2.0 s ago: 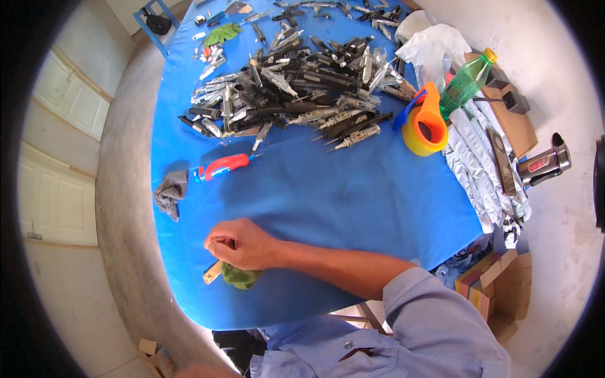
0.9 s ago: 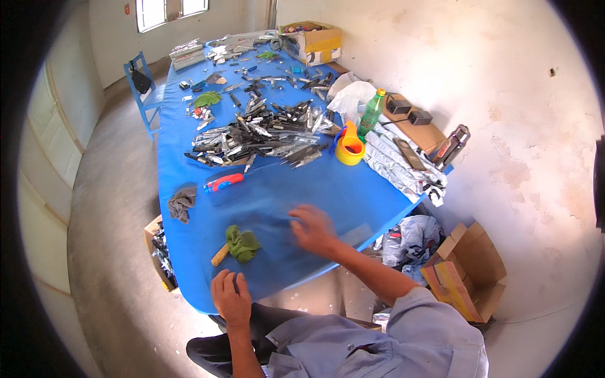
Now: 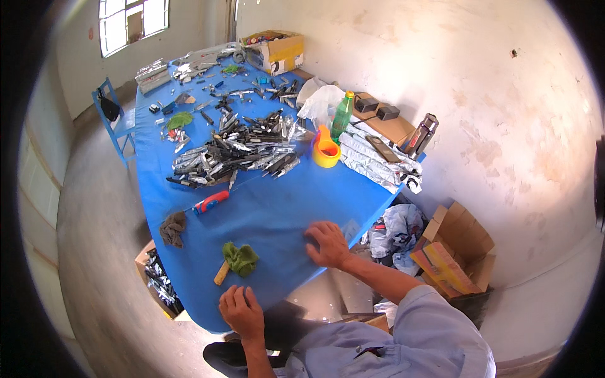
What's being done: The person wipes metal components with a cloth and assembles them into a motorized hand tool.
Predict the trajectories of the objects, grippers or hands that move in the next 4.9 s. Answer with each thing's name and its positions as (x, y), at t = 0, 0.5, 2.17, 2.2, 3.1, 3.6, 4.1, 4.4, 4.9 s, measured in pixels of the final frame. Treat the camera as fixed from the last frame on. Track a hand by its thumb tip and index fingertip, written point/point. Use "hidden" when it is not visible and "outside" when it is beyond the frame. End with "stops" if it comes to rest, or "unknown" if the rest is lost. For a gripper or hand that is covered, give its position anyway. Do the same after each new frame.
black motor unit with metal shaft: (286, 163) (286, 163) (286, 163) (286, 163) (286, 163) (287, 164) (297, 203) (290, 223) (281, 245)
silver-white motor unit with metal shaft: (289, 167) (289, 167) (289, 167) (289, 167) (289, 167) (287, 170) (298, 214) (298, 236) (295, 255)
left hand: (246, 290)/(241, 291) (249, 291)/(243, 291) (241, 293)/(236, 292) (241, 293)/(236, 291) (245, 296)/(240, 296) (247, 299)/(241, 298) (247, 298)/(239, 294) (262, 278)/(258, 273) (279, 264)/(288, 264)
right hand: (311, 245)/(310, 234) (309, 246)/(309, 233) (317, 229)/(315, 212) (317, 229)/(315, 212) (307, 202)/(307, 194) (298, 167)/(301, 163) (306, 197)/(306, 193) (298, 224)/(298, 218) (295, 248)/(294, 240)

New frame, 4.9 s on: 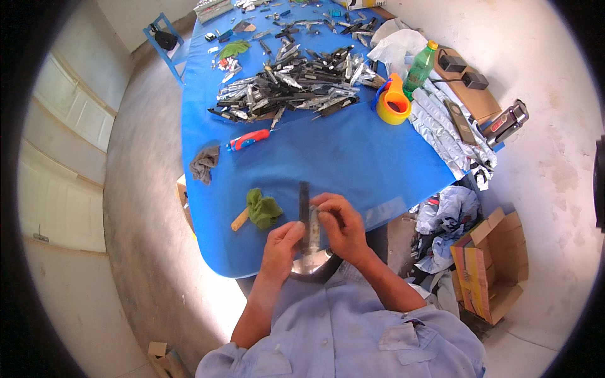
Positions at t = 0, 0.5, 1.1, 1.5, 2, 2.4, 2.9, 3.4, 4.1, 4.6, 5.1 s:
black motor unit with metal shaft: (304, 210) (300, 214) (306, 219) (307, 218) (297, 220) (304, 219) (301, 219) (304, 220) (313, 222) (302, 223) (297, 222)
silver-white motor unit with metal shaft: (314, 227) (324, 228) (319, 236) (320, 235) (332, 223) (316, 239) (319, 228) (332, 222) (328, 222) (332, 231) (327, 234)
left hand: (300, 227)/(311, 228) (301, 229)/(312, 230) (297, 229)/(313, 237) (303, 232)/(313, 239) (293, 230)/(307, 235) (300, 235)/(308, 243) (292, 233)/(302, 244) (299, 235)/(313, 241) (307, 241)/(316, 248) (291, 236)/(311, 240) (296, 238)/(309, 233)
right hand: (321, 215)/(322, 207) (328, 211)/(325, 203) (319, 219)/(318, 209) (321, 217)/(319, 208) (337, 207)/(335, 200) (314, 220)/(317, 211) (325, 214)/(325, 205) (335, 206)/(335, 198) (334, 204)/(334, 195) (337, 210)/(334, 203) (333, 214)/(333, 207)

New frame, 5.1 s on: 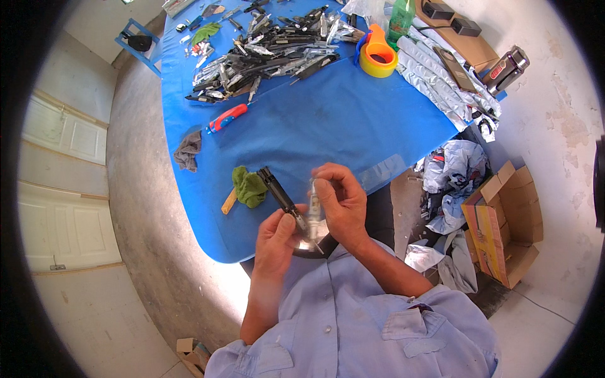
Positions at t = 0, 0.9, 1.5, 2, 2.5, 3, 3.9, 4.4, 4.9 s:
black motor unit with metal shaft: (282, 197) (299, 208) (309, 210) (289, 218) (264, 200) (261, 177) (278, 177) (282, 197) (289, 245)
silver-white motor unit with metal shaft: (314, 206) (330, 212) (318, 230) (305, 226) (288, 223) (280, 199) (317, 181) (319, 212) (314, 237)
left hand: (285, 214)/(300, 206) (310, 237)/(300, 219) (311, 239)/(302, 223) (300, 240)/(295, 223) (279, 221)/(275, 213) (270, 186)/(269, 188) (280, 182)/(284, 173) (287, 208)/(286, 196) (279, 236)/(275, 223)
right hand: (320, 182)/(320, 175) (330, 170)/(317, 186) (306, 178)/(297, 196) (298, 181)/(288, 202) (289, 192)/(277, 211) (297, 198)/(289, 191) (311, 196)/(304, 189) (307, 234)/(306, 221) (315, 248)/(304, 249)

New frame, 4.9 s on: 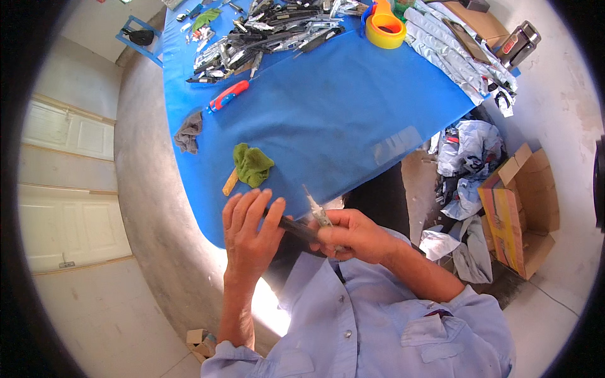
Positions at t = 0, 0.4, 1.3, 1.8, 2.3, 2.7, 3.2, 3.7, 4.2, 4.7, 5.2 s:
black motor unit with metal shaft: (293, 227) (284, 228) (280, 221) (296, 219) (290, 201) (306, 172) (308, 162) (279, 138) (282, 167) (280, 163) (283, 155)
silver-white motor unit with metal shaft: (321, 217) (315, 228) (307, 216) (312, 209) (301, 192) (303, 158) (304, 146) (303, 141) stops
left hand: (283, 217)/(277, 202) (289, 237)/(288, 231) (280, 234)/(276, 226) (294, 229)/(289, 222) (287, 215)/(279, 209) (294, 190)/(288, 183) (294, 178)/(289, 171) (274, 155)/(284, 161) (282, 177)/(276, 171) (280, 170)/(273, 162) (281, 166)/(274, 158)
right hand: (322, 229)/(310, 232) (321, 220)/(302, 209) (314, 216)/(296, 216) (315, 213)/(298, 209) (323, 203)/(306, 204) (336, 204)/(324, 203) (338, 203)/(326, 200) (343, 205)/(332, 204) (343, 209)/(333, 206) (344, 210)/(334, 209) (346, 209)/(338, 209)

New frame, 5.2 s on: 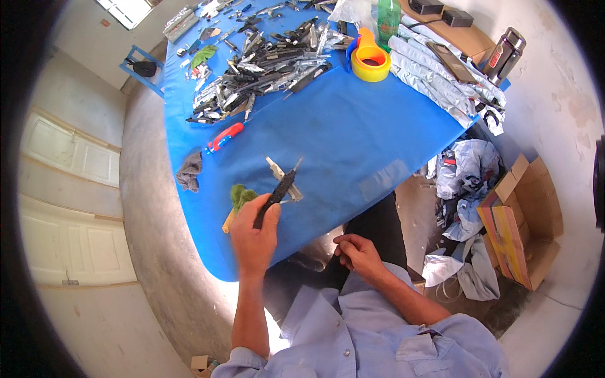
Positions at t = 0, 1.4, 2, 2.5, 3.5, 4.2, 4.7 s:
black motor unit with metal shaft: (276, 197) (269, 209) (273, 195) (275, 194) (266, 191) (275, 194) (281, 232)
silver-white motor unit with metal shaft: (286, 183) (286, 183) (286, 183) (286, 183) (286, 183) (295, 195) (290, 192)
left hand: (274, 207)/(267, 200) (269, 219)/(262, 211) (271, 203)/(266, 198) (271, 204)/(266, 197) (267, 199)/(260, 192) (267, 209)/(266, 201) (265, 231)/(287, 233)
right hand: (341, 243)/(333, 243) (347, 244)/(340, 243) (348, 243)/(341, 243) (348, 243)/(342, 243) (352, 242)/(345, 243) (346, 243)/(340, 243) (326, 236)/(319, 226)

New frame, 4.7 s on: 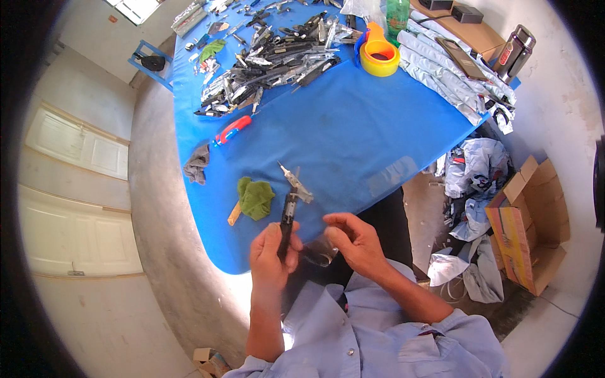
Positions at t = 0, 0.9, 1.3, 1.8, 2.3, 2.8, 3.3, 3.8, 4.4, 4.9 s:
black motor unit with metal shaft: (286, 225) (320, 237) (311, 236) (277, 189) (286, 186) (296, 193) (295, 195) (282, 181) (289, 181) (303, 189)
silver-white motor unit with metal shaft: (298, 186) (298, 186) (298, 186) (300, 186) (311, 188) (316, 192) (312, 193) (297, 177) (297, 177) (290, 182)
left hand: (270, 223)/(293, 226) (302, 248)/(322, 261) (292, 247)/(312, 253) (271, 201)/(274, 197) (281, 203)/(282, 197) (291, 206)/(289, 198) (290, 207)/(288, 199) (280, 194)/(274, 186) (290, 195)/(280, 187) (310, 216)/(291, 199)
right hand: (331, 230)/(325, 220) (318, 235)/(312, 228) (314, 233)/(308, 228) (307, 203)/(315, 189) (314, 202)/(320, 199) (317, 203)/(323, 202) (314, 206)/(319, 200) (329, 216)/(329, 206) (310, 215)/(306, 205) (296, 210)/(293, 203)

